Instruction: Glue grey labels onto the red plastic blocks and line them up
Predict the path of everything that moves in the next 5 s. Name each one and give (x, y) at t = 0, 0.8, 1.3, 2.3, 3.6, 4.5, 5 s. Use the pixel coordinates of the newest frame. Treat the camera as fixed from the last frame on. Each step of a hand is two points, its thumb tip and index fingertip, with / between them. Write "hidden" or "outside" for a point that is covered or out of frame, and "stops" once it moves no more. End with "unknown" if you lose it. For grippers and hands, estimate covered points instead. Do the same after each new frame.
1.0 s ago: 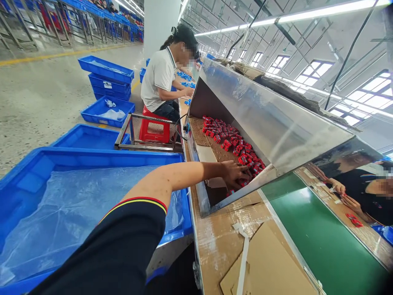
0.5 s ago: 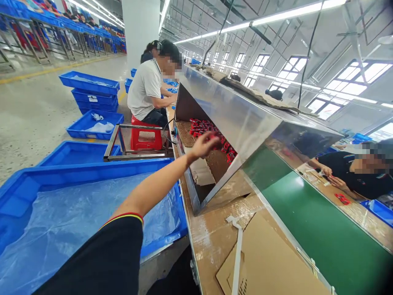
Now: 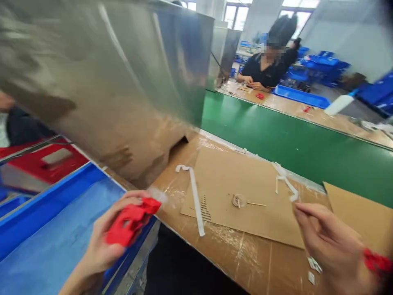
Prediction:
red plastic block: (126, 227) (201, 164) (221, 161) (224, 164) (243, 180) (233, 173) (243, 184)
long wooden glue swab: (256, 204) (251, 201) (248, 199) (248, 199) (271, 199) (272, 199) (268, 199)
short white glue swab: (238, 201) (238, 201) (238, 201) (238, 201) (263, 199) stops
left hand: (143, 230)/(143, 196) (207, 147)/(206, 145) (223, 161)/(217, 150) (233, 164)/(229, 158) (245, 187)/(243, 177) (240, 180)/(230, 164) (243, 177)/(245, 178)
right hand: (295, 214)/(295, 212) (239, 206)/(236, 207) (249, 197)/(246, 200) (252, 196)/(254, 198) (289, 197)/(294, 202) (289, 198)/(293, 202) (281, 202)/(288, 206)

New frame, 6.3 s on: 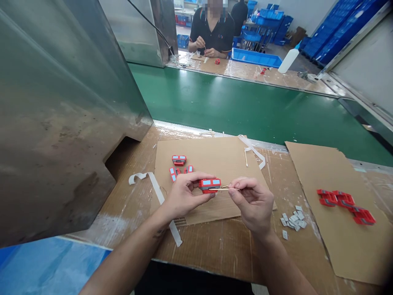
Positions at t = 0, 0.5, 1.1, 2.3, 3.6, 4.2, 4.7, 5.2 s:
red plastic block: (210, 185) (208, 184) (194, 170) (209, 176) (207, 190) (208, 188) (208, 191) (206, 192)
small grey label: hidden hidden hidden (219, 188) (211, 190) hidden hidden hidden
left hand: (217, 196)/(217, 180) (216, 192)/(215, 178) (204, 176)/(201, 165) (212, 192)/(212, 168) (214, 203)/(208, 175) (216, 200)/(209, 180) (219, 211)/(212, 185) (217, 210)/(210, 184)
right hand: (230, 189)/(234, 191) (230, 189)/(233, 191) (231, 193)/(221, 192) (221, 190)/(222, 189) (213, 194)/(211, 188) (216, 190)/(209, 189) (211, 195)/(209, 194) (211, 193)/(208, 195)

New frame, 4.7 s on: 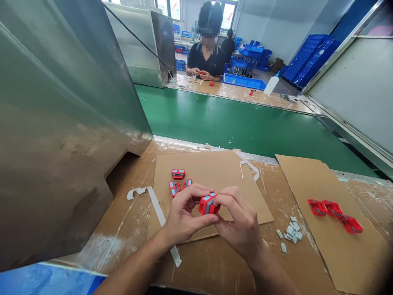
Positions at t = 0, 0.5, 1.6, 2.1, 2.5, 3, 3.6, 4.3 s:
red plastic block: (209, 204) (207, 204) (217, 206) (214, 209) stops
left hand: (219, 223)/(212, 198) (218, 222)/(210, 197) (209, 205)/(211, 205) (206, 206)/(213, 208) (208, 212)/(212, 216) (203, 210)/(198, 217) (203, 213)/(197, 217) (203, 211)/(201, 218)
right hand: (211, 207)/(210, 207) (211, 205)/(209, 207) (218, 214)/(216, 198) (215, 215)/(213, 203) (217, 218)/(217, 207) (213, 218)/(214, 205) (213, 223)/(214, 204) (212, 219)/(212, 205)

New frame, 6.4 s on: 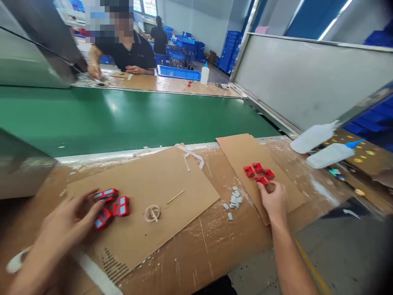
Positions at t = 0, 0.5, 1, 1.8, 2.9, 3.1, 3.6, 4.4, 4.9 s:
red plastic block: (263, 182) (255, 182) stops
red plastic block: hidden (82, 195) (94, 199) (95, 200) (140, 210) (140, 210) (139, 210) (123, 204) (112, 206)
long wooden glue swab: (176, 197) (175, 199) (164, 212) (165, 209) (159, 205) (156, 207) (154, 207) (154, 216) (166, 201)
right hand: (258, 181)/(267, 184) (174, 199)/(169, 201) (150, 214)/(145, 219) (156, 206)/(158, 207) (158, 200)/(163, 199) (154, 203)/(160, 201) (156, 204)/(158, 205) (158, 211)/(151, 213) (226, 192)/(225, 192)

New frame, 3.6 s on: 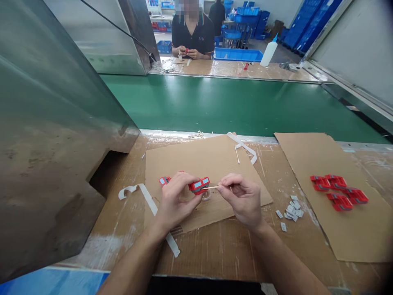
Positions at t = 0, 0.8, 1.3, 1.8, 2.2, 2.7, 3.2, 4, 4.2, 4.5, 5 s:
red plastic block: (200, 185) (185, 176) (179, 174) (195, 181) (197, 184) (201, 188) (204, 195) (207, 200) stops
long wooden glue swab: (211, 188) (209, 197) (225, 186) stops
small grey label: (279, 214) (279, 214) (279, 214) (271, 213) (215, 193) (204, 193) (205, 202) (198, 199) stops
left hand: (202, 189)/(201, 185) (190, 180)/(185, 173) (186, 179)/(178, 169) (201, 192)/(192, 176) (204, 197)/(195, 178) (208, 203)/(203, 183) (208, 208)/(204, 190) (200, 202)/(202, 200) (200, 203)/(203, 201) (199, 200)/(203, 198) (197, 198)/(200, 197)
right hand: (219, 187)/(223, 188) (218, 193)/(212, 193) (293, 200)/(290, 200) (274, 209)/(276, 216) (227, 195)/(220, 200) (213, 194)/(201, 199) (211, 204)/(213, 187) (210, 204)/(206, 193) (209, 205)/(205, 193) (211, 205)/(205, 194) (212, 205)/(205, 198)

